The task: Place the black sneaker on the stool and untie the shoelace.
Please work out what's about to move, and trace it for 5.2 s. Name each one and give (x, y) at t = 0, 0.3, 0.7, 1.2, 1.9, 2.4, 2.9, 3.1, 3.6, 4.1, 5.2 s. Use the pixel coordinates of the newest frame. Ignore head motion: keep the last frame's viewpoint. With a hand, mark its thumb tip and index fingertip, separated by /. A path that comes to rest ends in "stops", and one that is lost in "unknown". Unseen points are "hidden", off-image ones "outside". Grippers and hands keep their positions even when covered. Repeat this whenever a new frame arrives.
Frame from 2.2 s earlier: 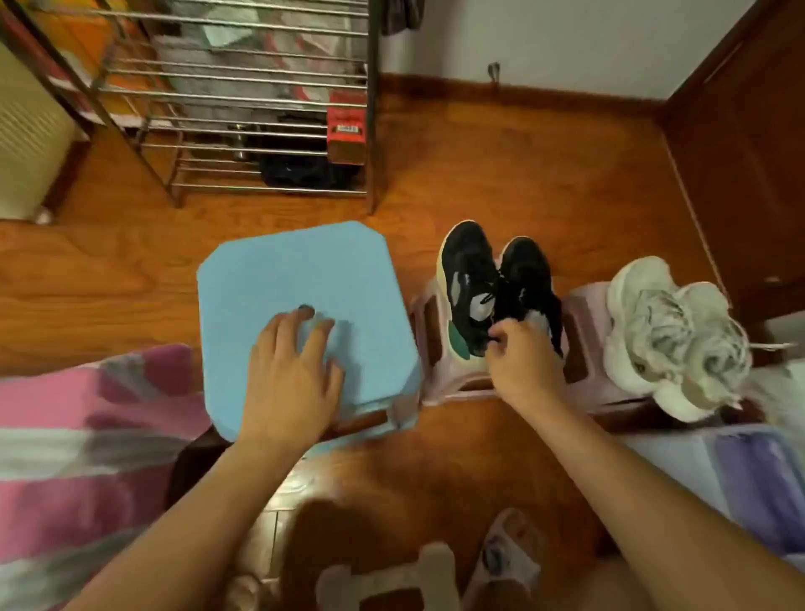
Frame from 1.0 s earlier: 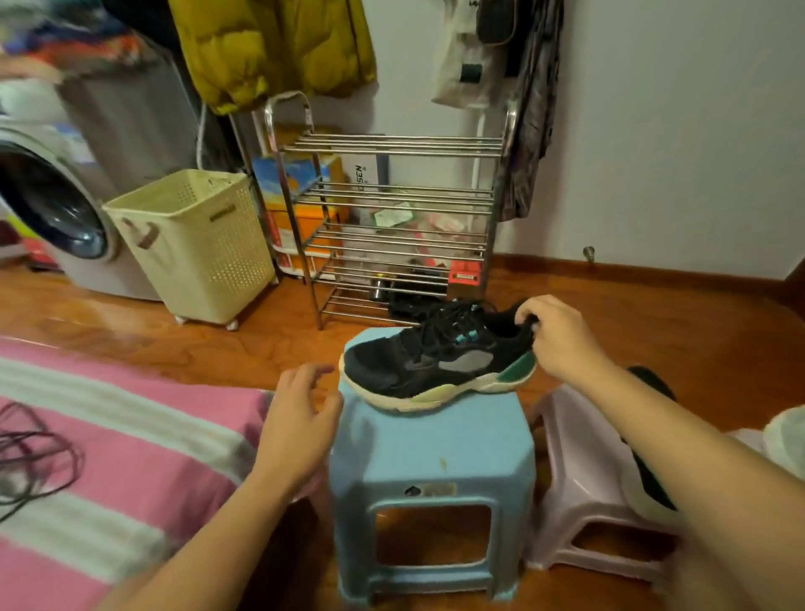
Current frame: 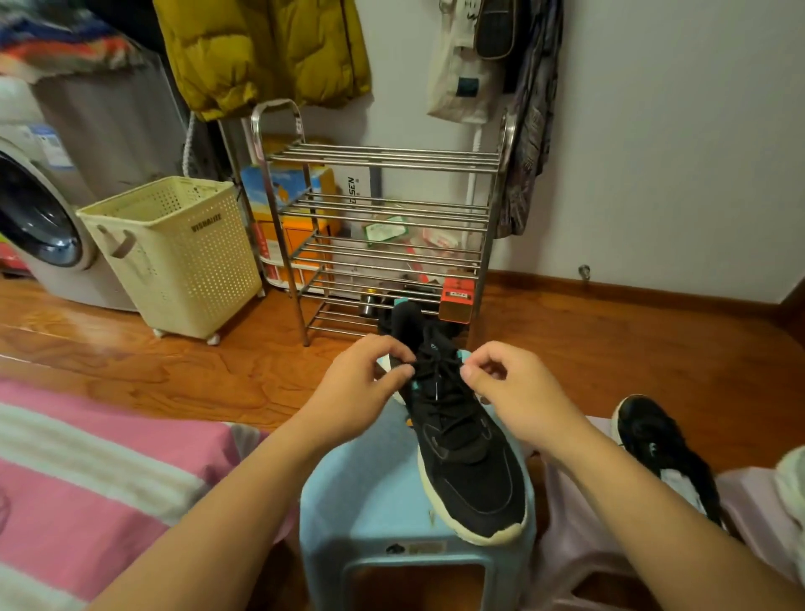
black sneaker with teal accents: (455, 426) (452, 427) (433, 435) (432, 436) (425, 439) (426, 449) (416, 453) (415, 455) (423, 449) (427, 445) (423, 422)
black shoelace: (443, 380) (444, 382) (418, 388) (417, 402) (400, 398) (394, 410) (363, 419) (383, 413) (422, 418) (433, 397) (431, 396)
left hand: (408, 364)/(413, 361) (413, 372)/(413, 373) (395, 371)/(396, 376) (387, 383)/(389, 390) (370, 388)/(375, 393) (358, 418)/(357, 420) (264, 367)/(240, 382) (343, 407)/(378, 383) (346, 415)/(363, 407) (348, 414)/(367, 404) (354, 414)/(375, 406)
right hand: (463, 367)/(460, 374) (561, 304)/(558, 299) (423, 374)/(434, 358) (429, 360)/(440, 363) (399, 376)/(387, 363) (411, 389)/(386, 357) (395, 396)/(384, 389) (377, 406)/(366, 390) (489, 343)/(484, 353) (525, 323)/(510, 323) (437, 387)/(443, 394)

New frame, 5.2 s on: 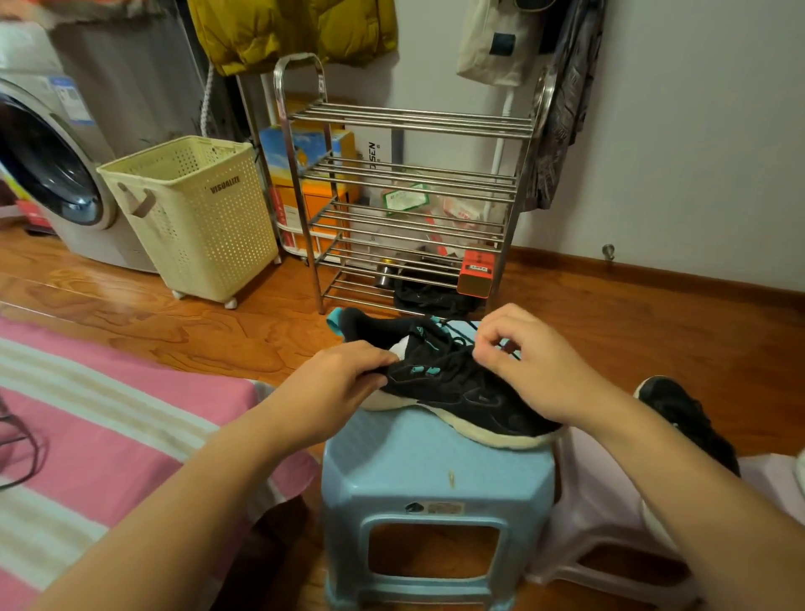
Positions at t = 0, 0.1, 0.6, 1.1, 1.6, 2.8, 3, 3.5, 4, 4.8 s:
black sneaker with teal accents: (450, 388) (450, 399) (453, 386) (456, 393) (456, 388) (447, 403) (460, 405) (463, 417) stops
black shoelace: (460, 363) (461, 366) (472, 366) (457, 366) (489, 361) (451, 383) (472, 386) (475, 393) (482, 385) (484, 392)
left hand: (381, 377)/(402, 370) (382, 376)/(403, 366) (376, 373)/(395, 361) (392, 373)/(402, 362) (396, 367)/(400, 361) (404, 387)/(406, 376) (405, 387)/(403, 378) (411, 395)/(406, 378) stops
right hand: (468, 353)/(475, 360) (462, 384)/(483, 381) (639, 384)/(584, 356) (444, 343)/(463, 364) (587, 360)/(587, 357) (442, 400)/(444, 368) (474, 357)/(473, 361) (465, 341)/(462, 331) (557, 375)/(560, 316) (552, 348)/(558, 338)

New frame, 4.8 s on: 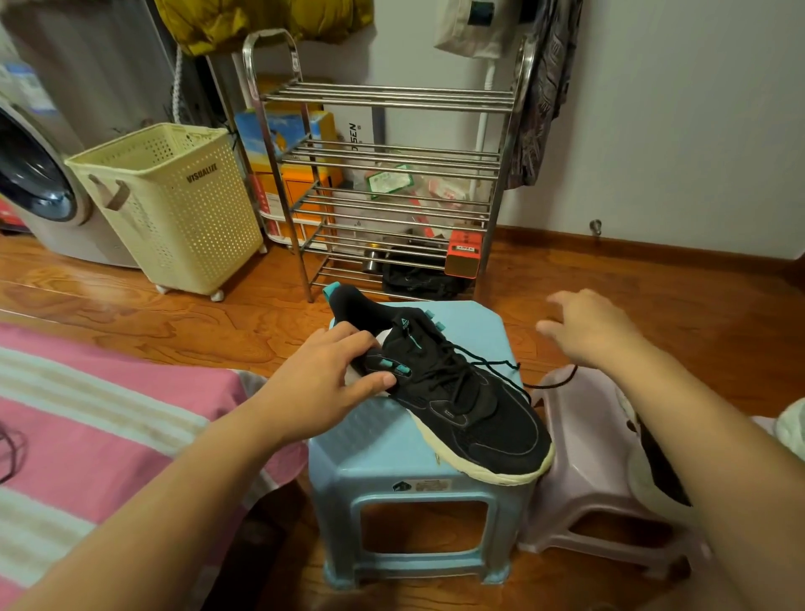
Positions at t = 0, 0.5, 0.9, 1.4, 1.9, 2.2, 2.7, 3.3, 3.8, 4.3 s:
black sneaker with teal accents: (445, 391) (446, 388) (446, 384) (436, 381) (436, 383) (435, 381) (427, 376) stops
black shoelace: (468, 370) (460, 371) (467, 362) (475, 349) (447, 363) (456, 359) (447, 363) (446, 347) (450, 346) (441, 363)
left hand: (393, 373)/(386, 358) (395, 373)/(385, 365) (393, 369)/(382, 364) (382, 369)/(366, 368) (381, 372)/(369, 372) (383, 368)/(368, 368) (390, 372)/(370, 371) (372, 360)/(352, 369) (379, 369)/(360, 375) (376, 371)/(357, 379)
right hand: (535, 324)/(541, 313) (438, 324)/(452, 358) (483, 349)/(493, 348) (584, 342)/(582, 340) (440, 329)/(428, 327) (500, 307)/(498, 286) (431, 367)/(432, 368) (487, 319)/(500, 327) (496, 304)/(493, 316) (438, 343)/(444, 355)

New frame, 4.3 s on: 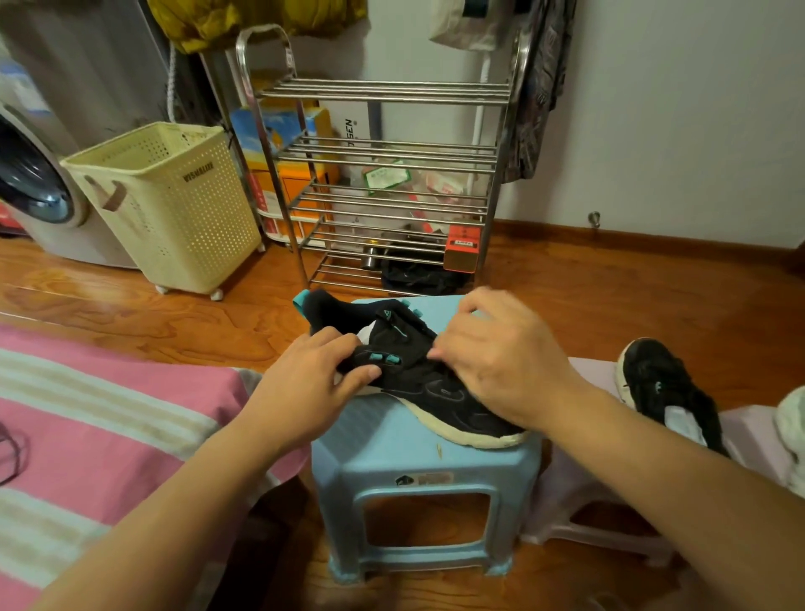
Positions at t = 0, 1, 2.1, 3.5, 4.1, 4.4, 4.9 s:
black shoelace: (440, 355) (449, 365) (455, 376) (454, 359) (451, 374) (456, 368) (471, 382)
right hand: (437, 335)/(443, 347) (435, 337)/(441, 359) (439, 335)/(442, 338) (510, 307)/(486, 278) (448, 360)/(443, 356) (470, 355)/(468, 357) (450, 363)/(452, 366)

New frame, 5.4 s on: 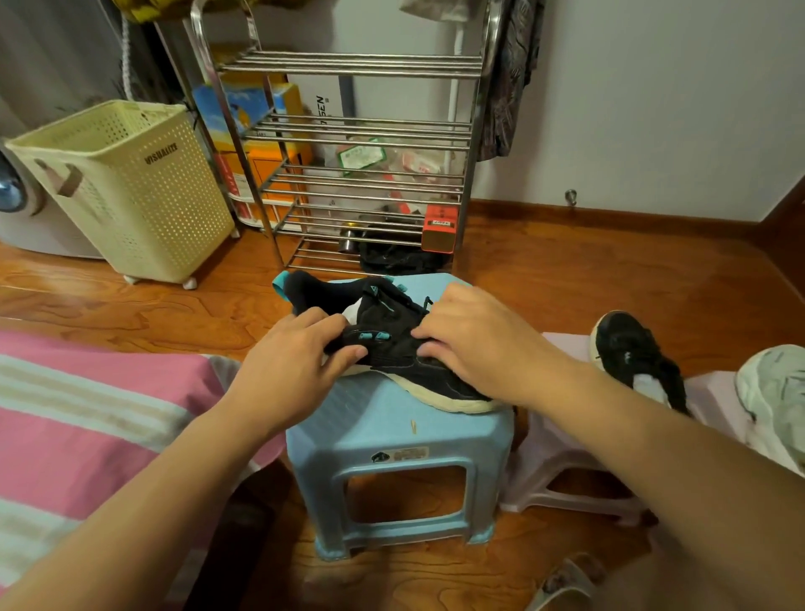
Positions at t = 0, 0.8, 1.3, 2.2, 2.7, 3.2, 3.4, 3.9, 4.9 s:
black sneaker with teal accents: (396, 345) (409, 346) (404, 327) (389, 322) (345, 317) (371, 334) (368, 332) (368, 336) (376, 335)
black shoelace: (420, 338) (442, 333) (470, 293) (455, 372) (442, 305) (352, 327) (352, 327) (352, 327) (394, 316)
left hand: (361, 347)/(345, 351) (360, 349)/(342, 352) (370, 335)/(344, 342) (366, 352)/(340, 354) (304, 327)/(277, 334) (323, 352)/(305, 353) (324, 349)/(308, 349) (328, 350)/(311, 349) (327, 350)/(305, 351)
right hand: (418, 356)/(415, 338) (452, 305)/(451, 307) (544, 242)/(533, 249) (437, 301)/(438, 315) (593, 323)/(595, 332) (410, 373)/(414, 300) (427, 350)/(430, 297) (429, 335)/(427, 300) (431, 331)/(421, 310)

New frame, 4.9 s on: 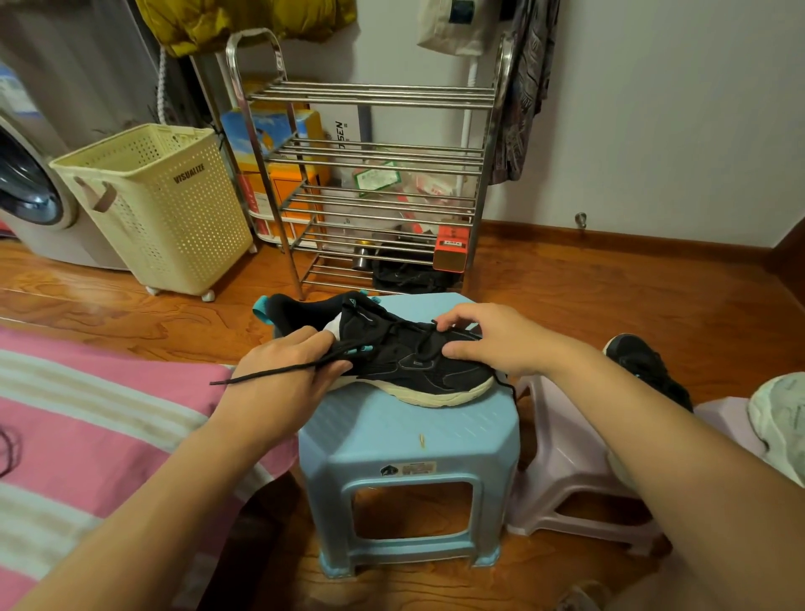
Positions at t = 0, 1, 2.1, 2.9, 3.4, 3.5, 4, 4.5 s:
black shoelace: (409, 333) (409, 338) (423, 364) (480, 358) (436, 345) (463, 336) (436, 344) (614, 429)
right hand: (442, 347)/(433, 327) (444, 340)/(433, 326) (439, 375)/(469, 349) (614, 384)/(619, 385) (457, 335)/(463, 341) (518, 323)/(522, 327) (456, 364)/(475, 365) (652, 392)/(672, 408)

